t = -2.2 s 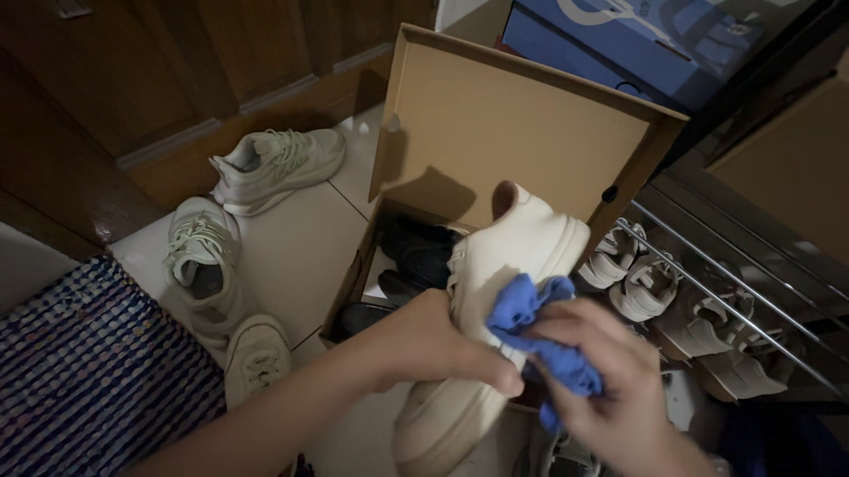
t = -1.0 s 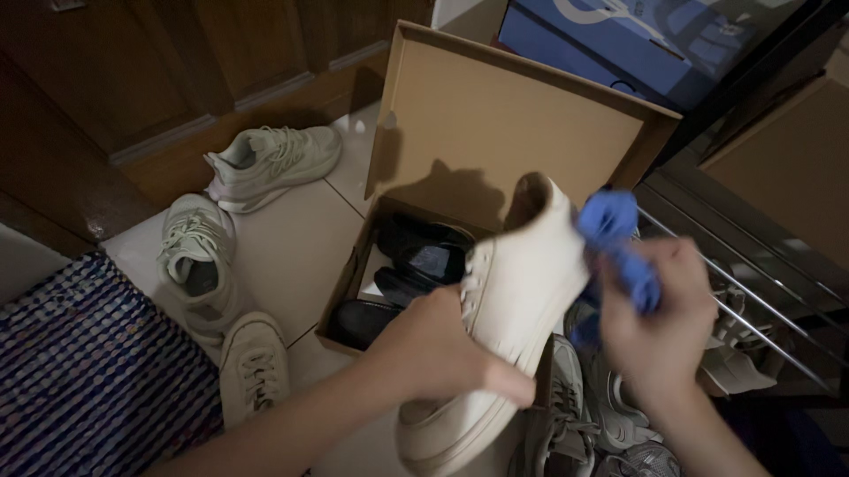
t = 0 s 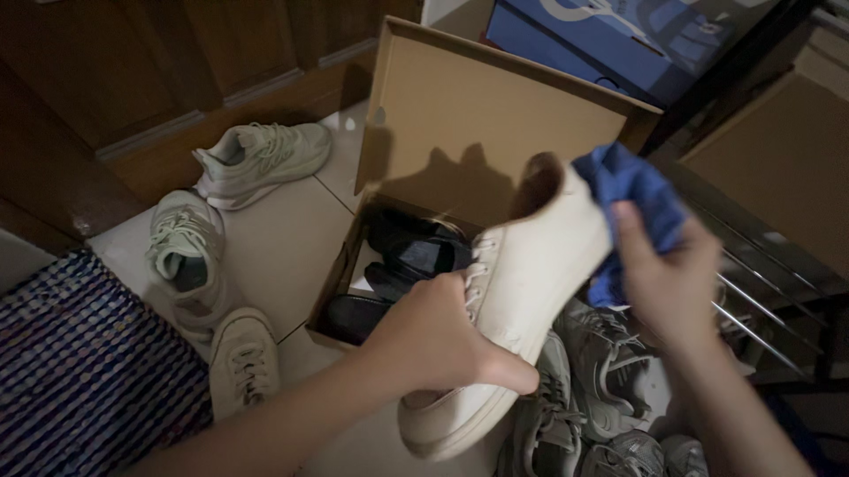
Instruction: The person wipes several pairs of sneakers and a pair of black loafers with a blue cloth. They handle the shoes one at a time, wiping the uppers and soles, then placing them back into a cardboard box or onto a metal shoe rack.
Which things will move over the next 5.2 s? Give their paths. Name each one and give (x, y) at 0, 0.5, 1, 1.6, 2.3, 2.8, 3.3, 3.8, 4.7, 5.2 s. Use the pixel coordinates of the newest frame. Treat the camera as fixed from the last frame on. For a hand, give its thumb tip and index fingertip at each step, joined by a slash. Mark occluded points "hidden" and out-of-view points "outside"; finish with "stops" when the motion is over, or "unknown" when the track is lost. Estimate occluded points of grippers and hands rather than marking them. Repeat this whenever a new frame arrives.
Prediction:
cream leather sneaker: (511, 302) (475, 300) (451, 299) (435, 295) (437, 297) (418, 302) (424, 289) (429, 270) (497, 270) (468, 253)
blue cloth: (629, 215) (547, 250) (512, 223) (502, 261) (486, 344) (456, 308) (467, 283) (495, 270) (645, 237) (484, 282)
left hand: (515, 386)/(473, 327) (500, 338)/(493, 318) (473, 318)/(456, 308) (465, 308)/(445, 306) (444, 258)/(462, 293) (427, 257)/(450, 294) (433, 254)/(438, 287) (425, 234)/(430, 275) (457, 284)/(451, 274) (457, 256)/(459, 262)
right hand: (627, 217)/(633, 211) (552, 264)/(547, 246) (517, 236)/(517, 220) (498, 235)/(503, 228) (477, 335)/(470, 320) (488, 343)/(460, 314) (459, 308)/(475, 261) (475, 338)/(494, 263) (653, 229)/(638, 232) (507, 319)/(494, 293)

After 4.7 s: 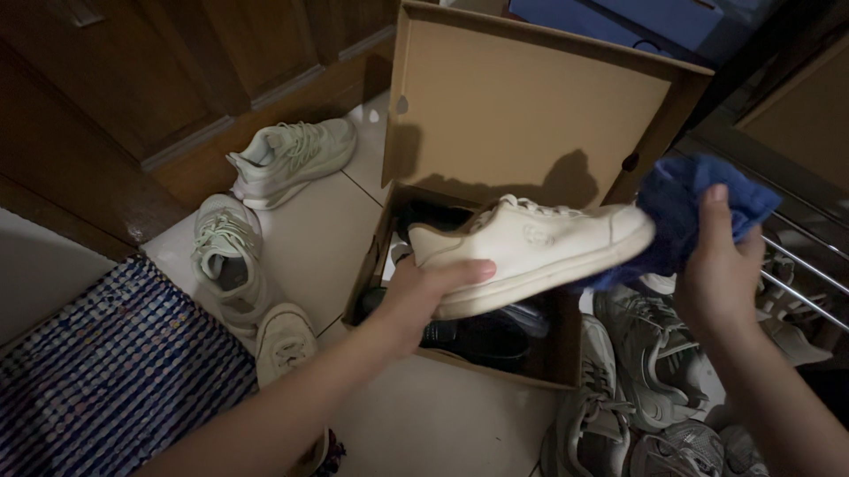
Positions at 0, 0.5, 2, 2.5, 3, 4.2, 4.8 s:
cream leather sneaker: (528, 254) (497, 238) (488, 253) (493, 252) (501, 259) (504, 250) (497, 254)
blue cloth: (690, 212) (515, 267) (541, 245) (554, 240) (592, 228) (519, 274) (550, 254)
left hand: (487, 271)/(480, 260) (485, 242)/(487, 248) (490, 252)/(485, 266) (499, 253)/(494, 268) (500, 260)/(498, 276) (488, 251)/(492, 273) (492, 255)/(493, 272)
right hand: (700, 202)/(681, 207) (541, 304)/(526, 279) (544, 270)/(546, 250) (559, 267)/(554, 245) (594, 249)/(593, 228) (539, 320)/(530, 290) (575, 274)/(569, 252)

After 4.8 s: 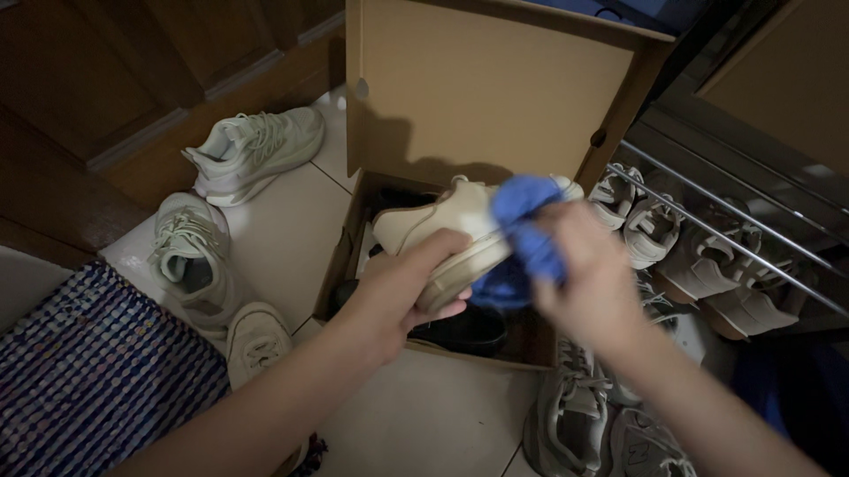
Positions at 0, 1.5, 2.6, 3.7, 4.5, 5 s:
cream leather sneaker: (467, 238) (466, 232) (465, 239) (459, 241) (449, 249) (415, 253)
blue cloth: (523, 236) (491, 258) (515, 238) (522, 237) (486, 248) (497, 241)
right hand: (548, 255)/(541, 232) (506, 282)/(501, 258) (522, 266)/(520, 240) (527, 270)/(521, 239) (510, 292)/(483, 262) (507, 304)/(463, 287)

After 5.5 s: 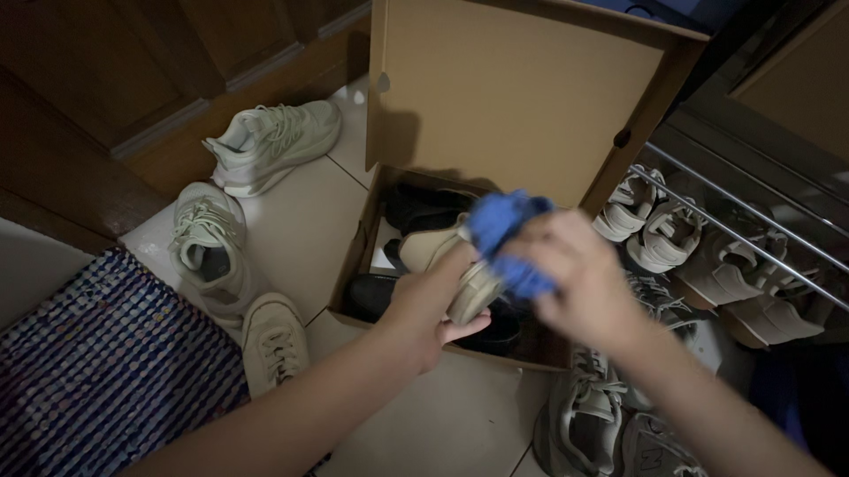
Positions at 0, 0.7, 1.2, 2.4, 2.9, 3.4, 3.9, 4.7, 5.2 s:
cream leather sneaker: (459, 265) (436, 256) (454, 262) (423, 251) (429, 248) (512, 254) (522, 260) (257, 210) (315, 249)
blue cloth: (508, 236) (502, 246) (501, 235) (494, 242) (506, 240) (629, 230) (629, 198) (550, 264) (524, 267)
left hand: (474, 247)/(474, 268) (469, 241)/(475, 261) (471, 241)/(478, 260) (459, 231)/(473, 249) (460, 231)/(470, 251) (471, 274)/(462, 258) (473, 329)/(471, 254) (277, 223)/(273, 234) (320, 256)/(289, 251)
right hand: (530, 274)/(502, 255) (516, 304)/(495, 279) (518, 276)/(502, 251) (505, 310)/(482, 281) (502, 308)/(483, 279) (633, 209)/(621, 208) (646, 197)/(603, 199) (575, 229)/(557, 242) (547, 231)/(539, 242)

